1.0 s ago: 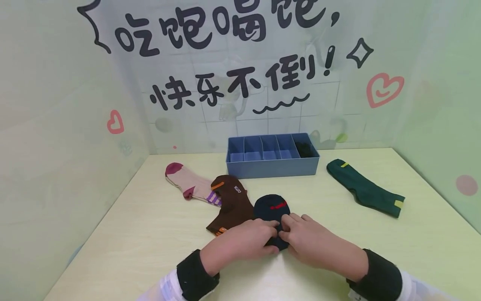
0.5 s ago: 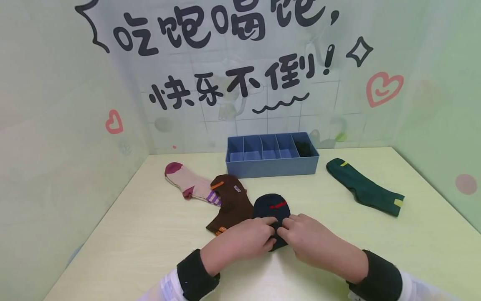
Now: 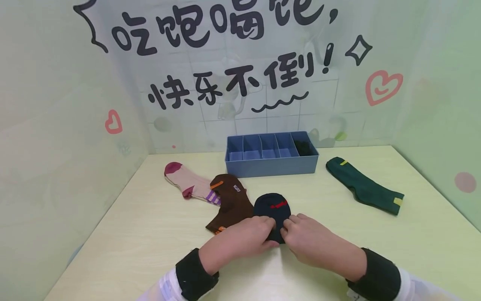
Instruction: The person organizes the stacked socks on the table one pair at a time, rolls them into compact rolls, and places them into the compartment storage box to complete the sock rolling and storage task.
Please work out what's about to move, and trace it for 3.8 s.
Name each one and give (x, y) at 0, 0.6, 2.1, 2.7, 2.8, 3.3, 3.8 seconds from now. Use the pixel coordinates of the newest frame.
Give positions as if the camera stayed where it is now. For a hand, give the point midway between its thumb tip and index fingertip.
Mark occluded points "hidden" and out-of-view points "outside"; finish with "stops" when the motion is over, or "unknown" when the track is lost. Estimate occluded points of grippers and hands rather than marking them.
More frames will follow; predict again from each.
left hand: (268, 237) (270, 244) (268, 238) (268, 234) (269, 234) (264, 230) (266, 220)

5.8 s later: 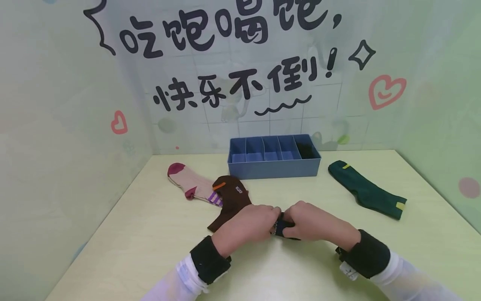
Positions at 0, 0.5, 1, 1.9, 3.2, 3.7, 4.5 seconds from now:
navy socks with red stripe: (283, 226) (282, 224) (281, 226) (282, 216) (285, 144) (285, 148) (286, 154)
brown socks with orange stripes: (233, 202) (233, 202) (233, 202) (233, 202) (241, 211) (246, 213) (243, 212)
left hand: (268, 223) (268, 221) (269, 224) (273, 205) (242, 207) (251, 215) (235, 212)
right hand: (282, 229) (279, 228) (275, 231) (275, 215) (282, 142) (279, 155) (250, 217)

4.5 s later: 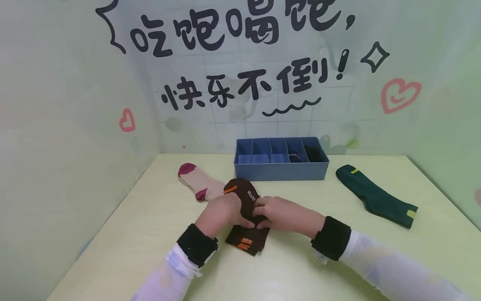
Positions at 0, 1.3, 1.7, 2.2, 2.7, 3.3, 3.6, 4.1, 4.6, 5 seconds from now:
brown socks with orange stripes: (249, 214) (282, 216) (283, 214) (285, 216) (286, 216) (284, 214) stops
left hand: (240, 214) (266, 239) (267, 237) (269, 245) (275, 247) (275, 239) (276, 237) (278, 235) (276, 242) (278, 237)
right hand: (255, 219) (290, 245) (284, 243) (287, 251) (291, 247) (291, 239) (290, 238) (288, 241) (290, 240) (294, 233)

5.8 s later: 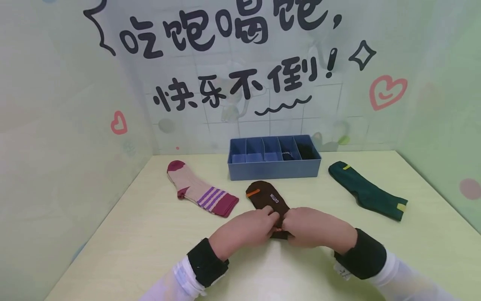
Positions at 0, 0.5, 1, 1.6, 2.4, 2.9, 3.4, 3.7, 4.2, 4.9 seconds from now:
right hand: (285, 234) (285, 228) (280, 226) (278, 227) (280, 228) (278, 219) (280, 223) (280, 221) (279, 219) (282, 227)

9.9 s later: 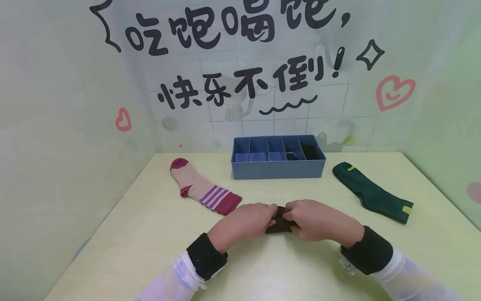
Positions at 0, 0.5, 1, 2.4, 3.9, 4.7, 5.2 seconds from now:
brown socks with orange stripes: (280, 221) (285, 231) (283, 231) (277, 138) (276, 155) stops
pink socks with purple stripes: (201, 188) (201, 188) (201, 188) (201, 188) (199, 185) (226, 198) (249, 227)
left hand: (270, 220) (271, 229) (270, 229) (251, 207) (231, 204) (222, 205) (245, 227)
right hand: (285, 223) (286, 229) (283, 225) (273, 139) (228, 194) (239, 236) (252, 275)

